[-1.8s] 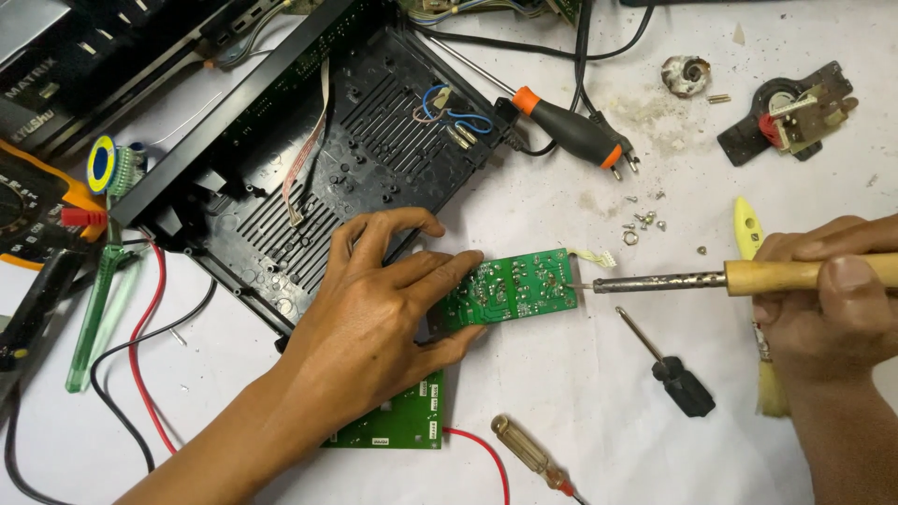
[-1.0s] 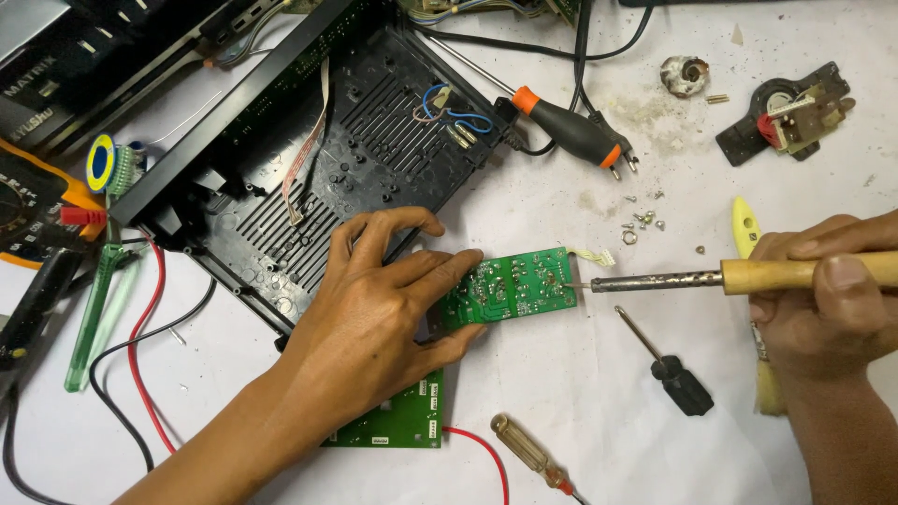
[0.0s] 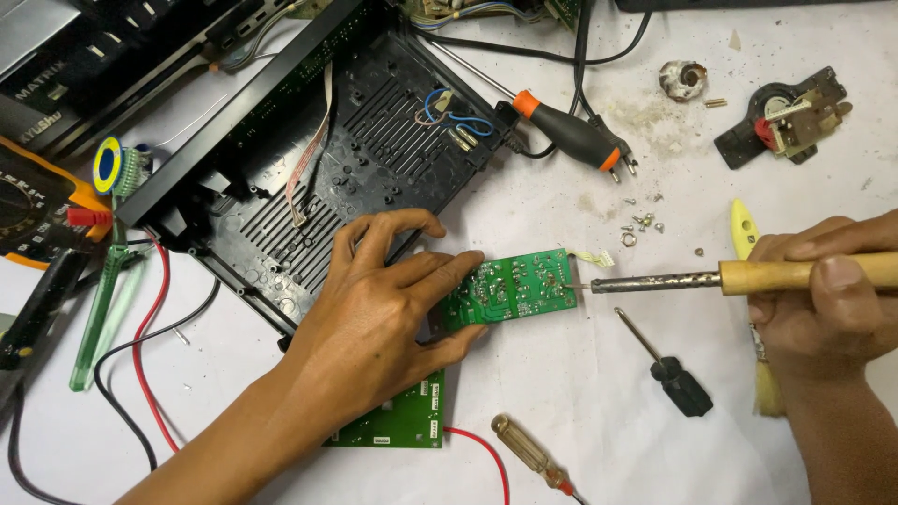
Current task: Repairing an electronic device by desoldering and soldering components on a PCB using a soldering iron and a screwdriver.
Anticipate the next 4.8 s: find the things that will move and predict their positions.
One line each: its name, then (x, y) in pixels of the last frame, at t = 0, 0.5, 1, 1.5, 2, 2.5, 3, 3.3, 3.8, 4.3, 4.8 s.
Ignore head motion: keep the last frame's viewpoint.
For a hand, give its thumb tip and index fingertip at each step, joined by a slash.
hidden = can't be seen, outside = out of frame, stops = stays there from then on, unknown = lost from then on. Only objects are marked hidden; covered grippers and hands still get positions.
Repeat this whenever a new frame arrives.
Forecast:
wooden-handled soldering iron: (739, 278) (739, 277) (738, 278) (797, 219) (768, 307) (743, 308) (738, 306) (738, 307) (737, 307) (755, 303) (742, 305)
right hand: (824, 261)/(801, 262) (823, 262)/(799, 264) (821, 264)/(799, 264) outside/(853, 204) (845, 299)/(824, 306) (809, 292)/(799, 309) (803, 293)/(792, 309) (801, 293)/(793, 311) (803, 293)/(792, 309) (825, 294)/(807, 304) (810, 297)/(797, 306)

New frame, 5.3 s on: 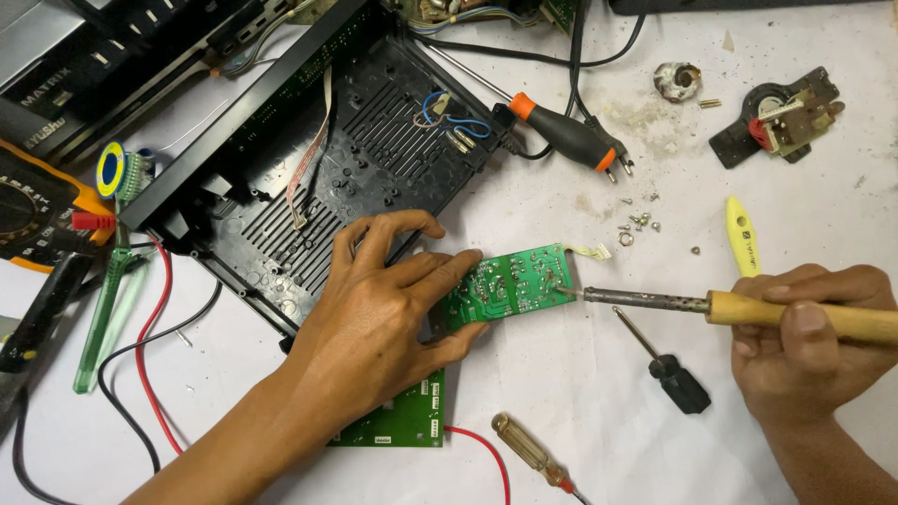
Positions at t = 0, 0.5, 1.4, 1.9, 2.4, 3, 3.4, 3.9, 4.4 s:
wooden-handled soldering iron: (725, 309) (723, 309) (722, 310) (737, 302) (743, 296) (717, 291) (726, 286) (720, 286) (712, 286)
right hand: (795, 296)/(781, 307) (789, 295)/(779, 309) (788, 299)/(781, 309) (808, 293)/(794, 302) (811, 294)/(795, 297) (788, 301)/(770, 291) (799, 289)/(784, 291) (788, 283)/(775, 286) (779, 278)/(773, 284)

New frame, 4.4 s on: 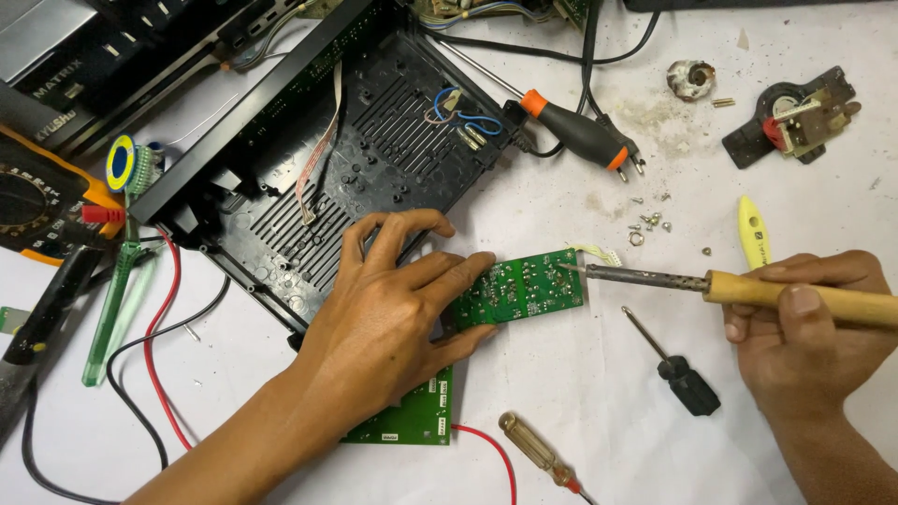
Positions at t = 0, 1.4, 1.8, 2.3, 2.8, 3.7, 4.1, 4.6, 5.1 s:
wooden-handled soldering iron: (723, 288) (719, 286) (723, 285) (722, 285) (717, 286) (734, 278) (726, 277) (723, 277) (751, 269)
right hand: (792, 281)/(785, 287) (784, 279)/(777, 283) (792, 279)/(785, 285) (789, 281)/(783, 287) (783, 282)/(776, 288) (799, 278)/(790, 277) (793, 273)/(788, 276) (788, 274)/(784, 280) (814, 269)/(806, 270)

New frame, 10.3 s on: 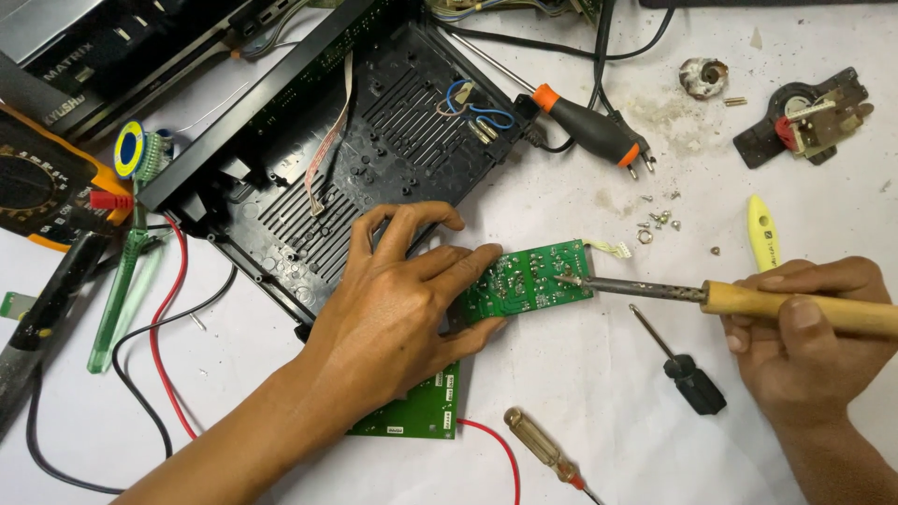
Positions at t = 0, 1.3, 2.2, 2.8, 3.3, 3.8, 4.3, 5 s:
wooden-handled soldering iron: (721, 297) (713, 298) (714, 299) (737, 291) (744, 291) (727, 303) (742, 296) (745, 294)
right hand: (791, 296)/(780, 293) (778, 300)/(770, 295) (784, 301)/(773, 295) (810, 290)/(795, 288) (816, 292)/(800, 290) (798, 301)/(780, 298) (816, 294)/(794, 293) (823, 291)/(802, 292)

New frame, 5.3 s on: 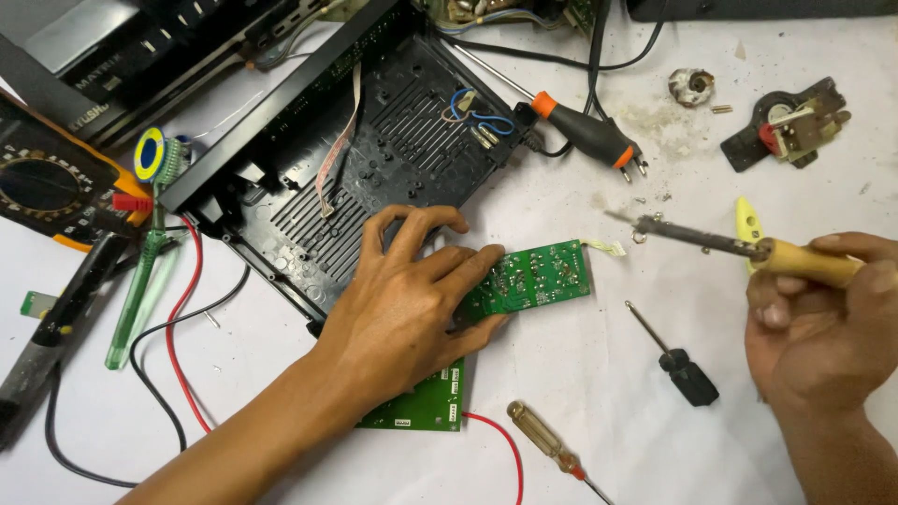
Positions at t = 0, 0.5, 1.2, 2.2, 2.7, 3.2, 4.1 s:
small green circuit board with wire connector: (523, 281) (596, 311) (581, 296) (486, 215) (503, 230) stops
wooden-handled soldering iron: (779, 257) (781, 233) (788, 179) (839, 214) (800, 292) (764, 309) (756, 308)
left hand: (510, 315)/(497, 247) (562, 355)/(547, 277) (531, 316)/(526, 298) (456, 258)/(486, 190) (472, 275)/(506, 203) (478, 277)/(510, 201) (479, 279)/(513, 208)
right hand: (872, 265)/(829, 255) outside (664, 256)/(779, 202) (874, 249)/(871, 277) (778, 319)/(796, 295) (772, 292)/(810, 317) (785, 292)/(805, 321)

